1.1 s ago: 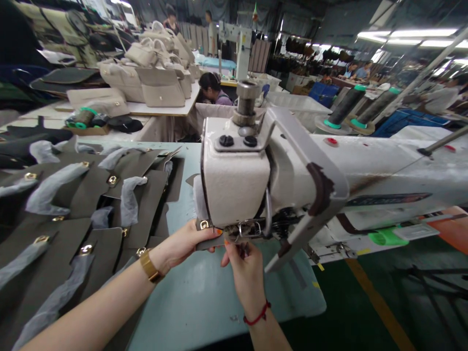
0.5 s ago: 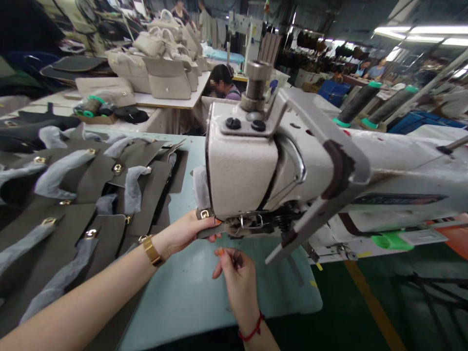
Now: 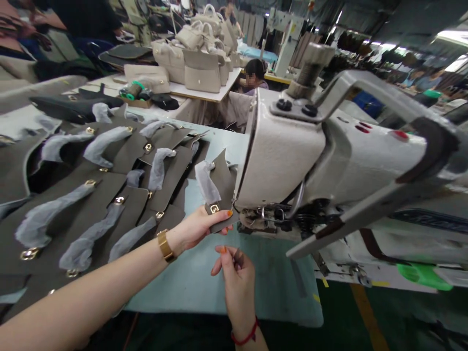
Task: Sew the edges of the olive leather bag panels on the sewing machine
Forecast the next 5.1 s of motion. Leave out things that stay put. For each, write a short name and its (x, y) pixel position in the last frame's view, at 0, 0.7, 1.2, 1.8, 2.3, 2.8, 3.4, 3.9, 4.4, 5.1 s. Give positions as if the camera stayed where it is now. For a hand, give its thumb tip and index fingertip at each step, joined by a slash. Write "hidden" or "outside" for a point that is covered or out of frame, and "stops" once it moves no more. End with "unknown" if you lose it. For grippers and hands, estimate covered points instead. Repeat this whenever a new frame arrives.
olive leather panel with wrapped handle: (216, 189) (202, 226) (199, 233) (195, 232) (189, 235) (200, 230) (185, 230) (190, 219) (191, 220) (186, 219)
olive leather panel with wrapped handle: hidden (225, 180) (231, 182) (119, 208) (150, 157) hidden hidden hidden hidden hidden
small dark thread snips: (237, 263) (258, 276) hidden hidden hidden hidden (252, 252) (252, 246) (252, 256) (252, 254)
left hand: (232, 212)/(234, 215) (237, 232)/(239, 244) (222, 177)/(232, 170) (137, 166)/(154, 158) (160, 122)/(169, 106) (198, 264)/(201, 234) (224, 247)/(231, 225) (233, 234)/(234, 218) (225, 227)/(228, 219) (223, 225)/(225, 222)
right hand: (223, 247)/(213, 254) (240, 260)/(233, 272) unknown

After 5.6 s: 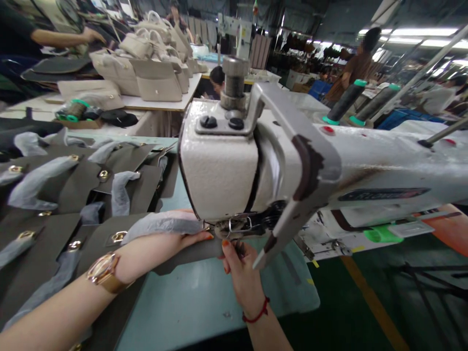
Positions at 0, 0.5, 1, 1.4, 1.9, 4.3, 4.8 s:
olive leather panel with wrapped handle: (162, 240) (162, 228) (177, 233) (174, 234) (173, 234) (171, 255) (180, 280)
small dark thread snips: (239, 250) (237, 243) (235, 244) (236, 245) (238, 249) (220, 248) (225, 249)
right hand: (227, 239)/(229, 265) (224, 231)/(225, 258) (226, 232)/(225, 261) (226, 233)/(223, 261) (225, 236)/(224, 258) (209, 240)/(202, 249) unknown

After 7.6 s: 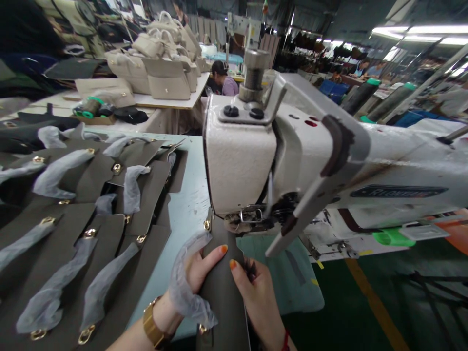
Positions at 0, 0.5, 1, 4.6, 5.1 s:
olive leather panel with wrapped handle: (219, 285) (219, 267) (215, 253) (200, 223) (200, 225)
small dark thread snips: (249, 270) (247, 253) (245, 242) (238, 242) (231, 241)
right hand: (232, 262)/(229, 276) (231, 245)/(228, 260) (229, 234)/(224, 236) (226, 230)/(214, 241) (219, 230)/(217, 248)

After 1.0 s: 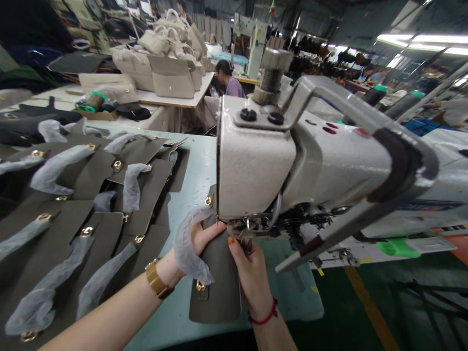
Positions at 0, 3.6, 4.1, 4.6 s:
olive leather panel with wrapped handle: (215, 258) (201, 225) (200, 228) (205, 243)
small dark thread snips: (246, 248) (238, 247) (232, 246) (240, 247)
right hand: (230, 239)/(225, 240) (227, 234)/(214, 245) (220, 234)/(217, 253) (225, 240)/(228, 259)

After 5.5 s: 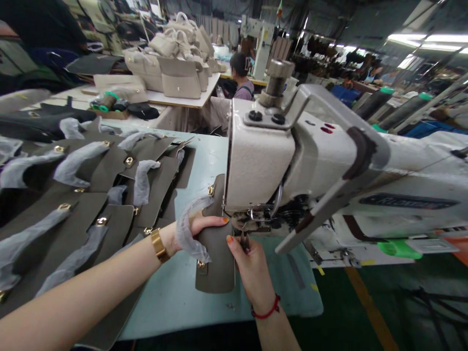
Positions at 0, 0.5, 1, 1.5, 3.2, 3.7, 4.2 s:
olive leather panel with wrapped handle: (216, 235) (217, 230) (217, 230) (223, 237) (222, 234) (221, 223) (209, 220)
small dark thread snips: (244, 243) (244, 238) (244, 240) (260, 239) (263, 234) (252, 240) (250, 247)
left hand: (225, 221)/(233, 214) (226, 217)/(232, 211) (226, 216)/(232, 210) (229, 224)/(228, 211) (236, 229)/(232, 221) unknown
right hand: (230, 237)/(231, 253) (231, 232)/(227, 243) (230, 233)/(227, 246) (245, 236)/(249, 253) (248, 231)/(249, 247) (238, 232)/(238, 246) (236, 237)/(235, 255)

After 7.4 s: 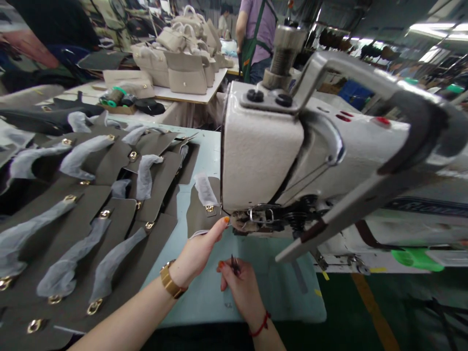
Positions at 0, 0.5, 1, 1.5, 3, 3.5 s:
olive leather panel with wrapped handle: (204, 207) (196, 224) (193, 219) (181, 232) (177, 232) (179, 217)
small dark thread snips: (235, 265) (258, 262) (238, 241) (246, 240) (249, 254) (250, 243)
left hand: (225, 224)/(222, 234) (222, 249)/(221, 237) (206, 237)/(219, 215) (217, 244)/(223, 222) unknown
right hand: (222, 261)/(219, 273) (244, 248)/(237, 260) (226, 227)/(226, 249) (233, 230)/(227, 239) (236, 241)/(228, 262) (236, 229)/(229, 255)

